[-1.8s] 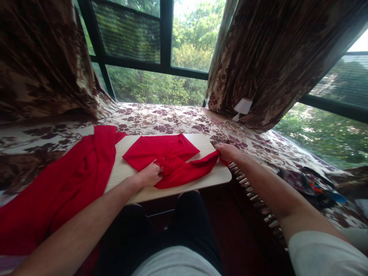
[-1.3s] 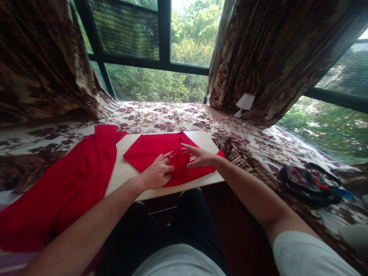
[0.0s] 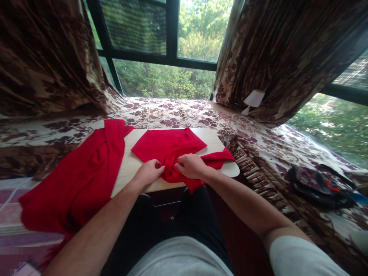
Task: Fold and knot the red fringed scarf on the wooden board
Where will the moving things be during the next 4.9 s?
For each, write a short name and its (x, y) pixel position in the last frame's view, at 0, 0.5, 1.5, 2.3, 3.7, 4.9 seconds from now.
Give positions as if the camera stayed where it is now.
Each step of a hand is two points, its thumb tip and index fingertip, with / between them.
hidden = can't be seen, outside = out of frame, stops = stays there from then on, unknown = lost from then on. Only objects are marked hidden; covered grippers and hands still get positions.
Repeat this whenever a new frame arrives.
left hand: (164, 167)/(161, 168) (160, 166)/(160, 169) (166, 160)/(163, 149) (162, 160)/(170, 155) (172, 160)/(174, 159) (171, 154)/(173, 154)
right hand: (177, 165)/(180, 167) (183, 163)/(179, 164) (185, 152)/(179, 150) (189, 154)/(180, 151) (179, 165)/(179, 165) (179, 162)/(184, 158)

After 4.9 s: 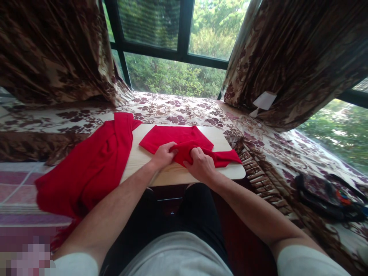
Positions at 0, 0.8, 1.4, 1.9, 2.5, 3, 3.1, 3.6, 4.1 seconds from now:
left hand: (178, 150)/(180, 151) (173, 157)/(179, 155) (177, 159)/(177, 158) (174, 157)/(175, 157) (173, 149)/(173, 148) (172, 147)/(172, 144) (173, 148)/(172, 145) (172, 154)/(173, 152) (169, 165)/(174, 163)
right hand: (186, 160)/(191, 156) (178, 173)/(183, 173) (201, 162)/(198, 161) (206, 160)/(203, 154) (212, 153)/(214, 153) (214, 146)/(214, 144) (214, 150)/(213, 148) (196, 172)/(197, 165) (200, 185)/(198, 184)

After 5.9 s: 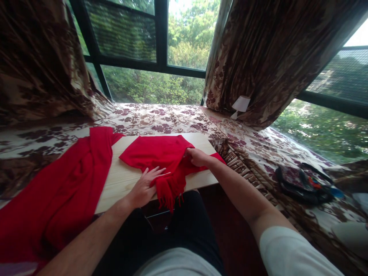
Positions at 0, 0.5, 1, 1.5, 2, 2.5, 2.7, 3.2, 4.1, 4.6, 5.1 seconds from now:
red fringed scarf: (166, 159) (166, 160) (167, 159) (167, 160) (167, 160) (167, 161) (168, 160) (169, 161) (169, 163) (174, 159) (173, 161)
left hand: (162, 181)/(169, 173) (155, 190)/(171, 176) (162, 191)/(173, 180) (160, 197)/(173, 179) (161, 195)/(173, 179) (161, 197)/(174, 179) (161, 197)/(174, 179) (163, 181)/(168, 172) (158, 171)/(155, 158) (161, 165)/(159, 154) (162, 168)/(159, 156)

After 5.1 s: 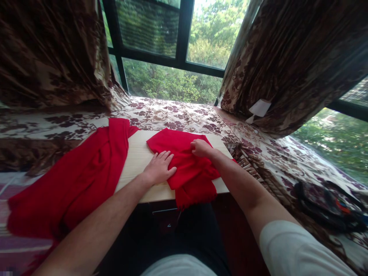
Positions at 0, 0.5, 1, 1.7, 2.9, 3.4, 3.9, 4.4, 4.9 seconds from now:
red fringed scarf: (186, 161) (185, 161) (185, 162) (187, 162) (190, 163) (189, 166) (188, 168) (185, 164) (182, 160)
left hand: (175, 167)/(173, 155) (175, 169)/(177, 156) (178, 173)/(178, 159) (181, 177)/(182, 163) (181, 178)/(182, 163) (179, 174)/(180, 161) (179, 178)/(187, 160) (170, 150)/(171, 147) (153, 127)/(161, 125)
right hand: (194, 150)/(192, 150) (189, 148)/(191, 143) (191, 146)/(191, 140) (213, 147)/(214, 151) (251, 157)/(249, 157) (188, 153)/(185, 154) (185, 164)/(178, 157) (186, 169)/(179, 160) (183, 163)/(180, 156)

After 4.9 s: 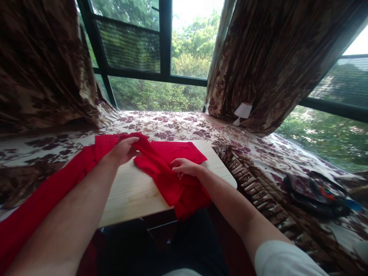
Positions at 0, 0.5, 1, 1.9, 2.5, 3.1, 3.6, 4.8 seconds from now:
left hand: (139, 140)/(147, 137) (134, 141)/(139, 136) (135, 136)/(135, 138) (138, 153)/(140, 151) (142, 147)/(143, 148) (146, 158)/(151, 158) (148, 167)/(152, 163) (143, 163)/(147, 160)

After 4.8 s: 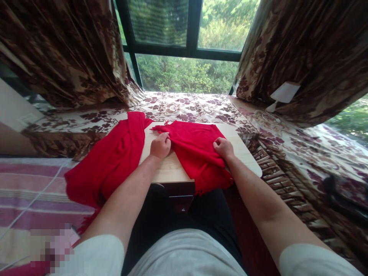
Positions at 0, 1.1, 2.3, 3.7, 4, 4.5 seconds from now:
left hand: (167, 139)/(171, 137) (163, 129)/(162, 125) (159, 132)/(159, 125) (203, 158)/(200, 159) (195, 159)/(194, 148) (196, 149)/(197, 144)
right hand: (215, 143)/(214, 145) (214, 144)/(214, 145) (215, 143)/(214, 145) (217, 152)/(218, 154) (209, 145)/(210, 141) (208, 141)/(205, 141)

